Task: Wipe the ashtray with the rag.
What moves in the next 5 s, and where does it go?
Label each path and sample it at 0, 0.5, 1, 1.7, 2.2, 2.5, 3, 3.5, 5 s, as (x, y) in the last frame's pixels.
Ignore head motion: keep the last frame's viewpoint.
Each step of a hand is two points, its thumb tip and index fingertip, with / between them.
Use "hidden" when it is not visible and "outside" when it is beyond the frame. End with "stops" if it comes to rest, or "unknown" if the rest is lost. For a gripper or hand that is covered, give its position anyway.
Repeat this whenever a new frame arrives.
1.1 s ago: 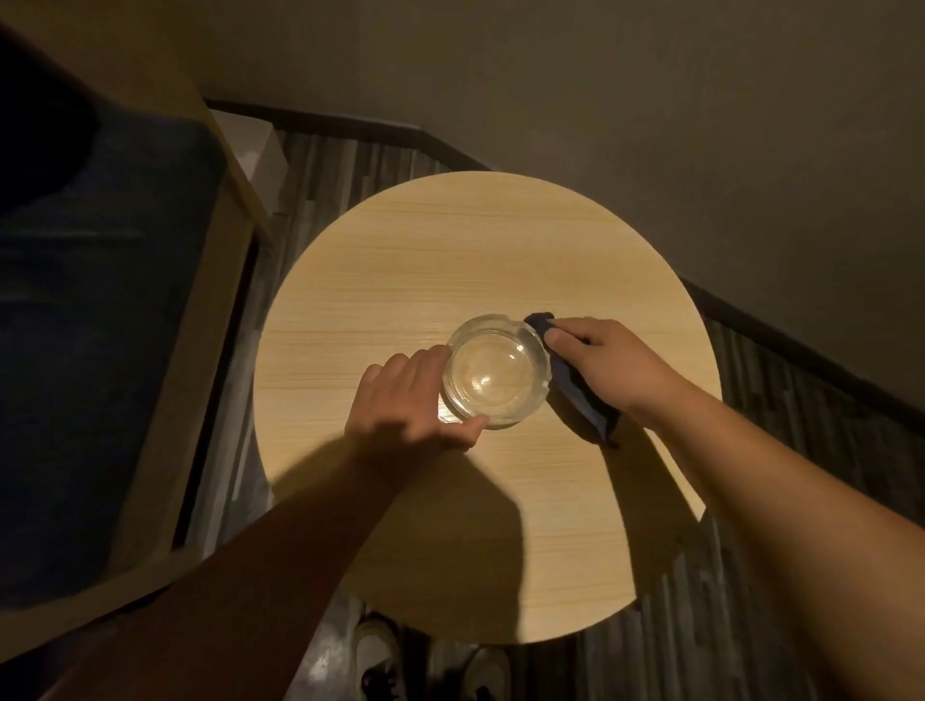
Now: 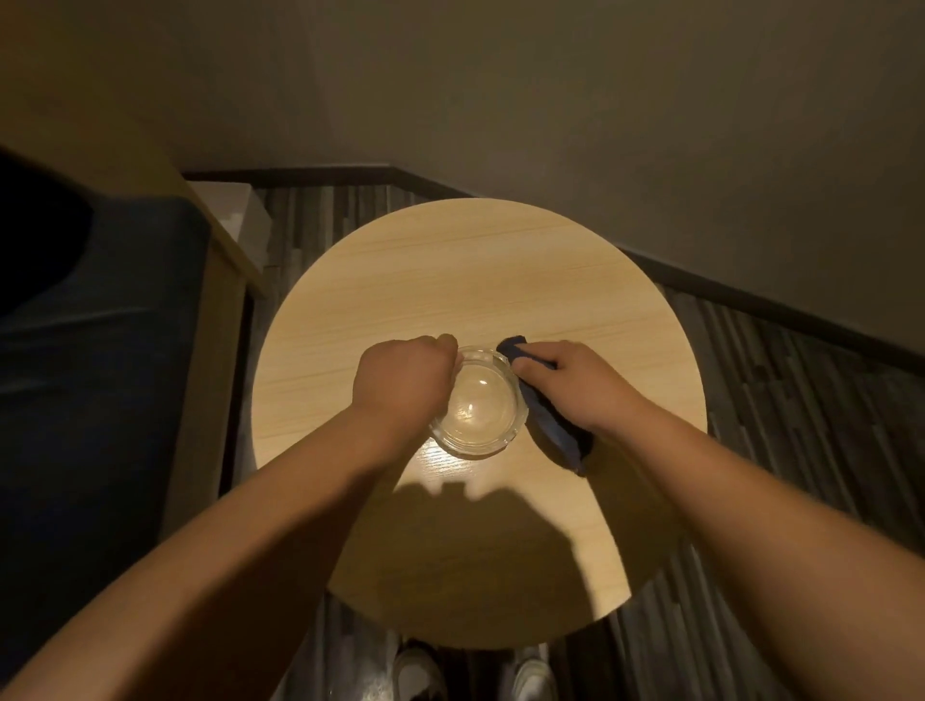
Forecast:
dark blue rag: (548, 411) (537, 452) (546, 380) (526, 475) (551, 389) (561, 414) (532, 487) (564, 412) (645, 418)
left hand: (453, 352)/(437, 355) (425, 384)/(409, 405) (452, 356)/(432, 366) (424, 379)/(413, 390) (455, 364)/(438, 367) (427, 388)/(431, 374) (427, 383)/(420, 388) (441, 364)/(439, 355) (459, 464)/(419, 361)
right hand: (516, 360)/(503, 370) (519, 395)/(516, 415) (495, 354)/(484, 355) (528, 415)/(521, 433) (497, 360)/(485, 357) (514, 366)/(505, 379) (535, 424)/(523, 446) (506, 368)/(499, 373) (489, 485)/(532, 366)

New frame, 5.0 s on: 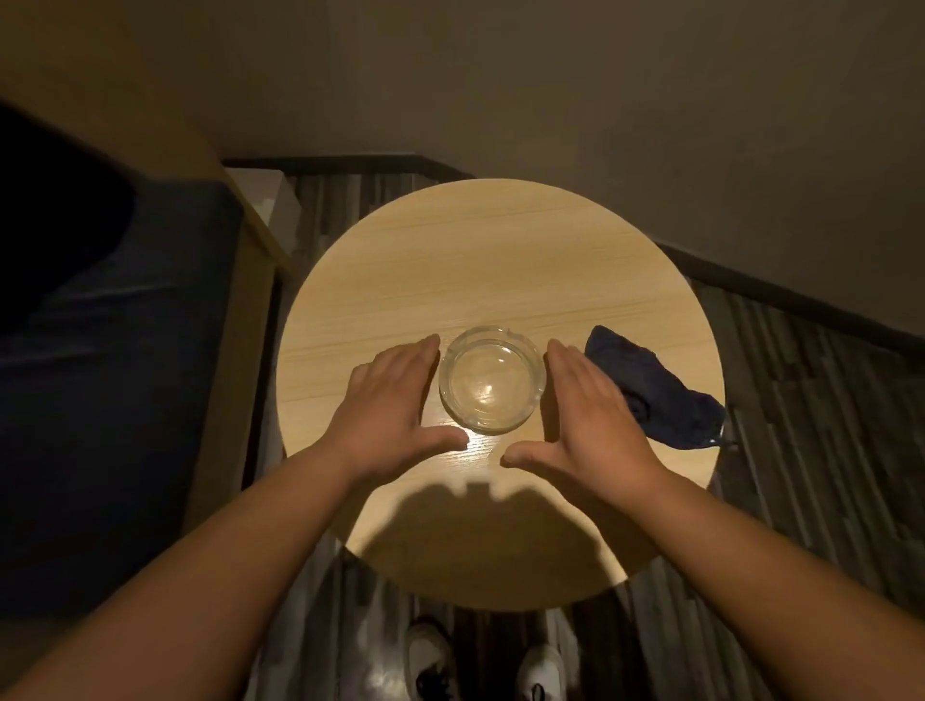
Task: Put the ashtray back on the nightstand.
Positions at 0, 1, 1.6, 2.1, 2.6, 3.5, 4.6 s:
clear glass ashtray: (493, 379) (473, 358) outside hidden hidden hidden outside
left hand: (471, 433)/(436, 334) (460, 422)/(420, 307) outside unknown
right hand: (500, 454)/(547, 341) (470, 425)/(520, 298) outside unknown

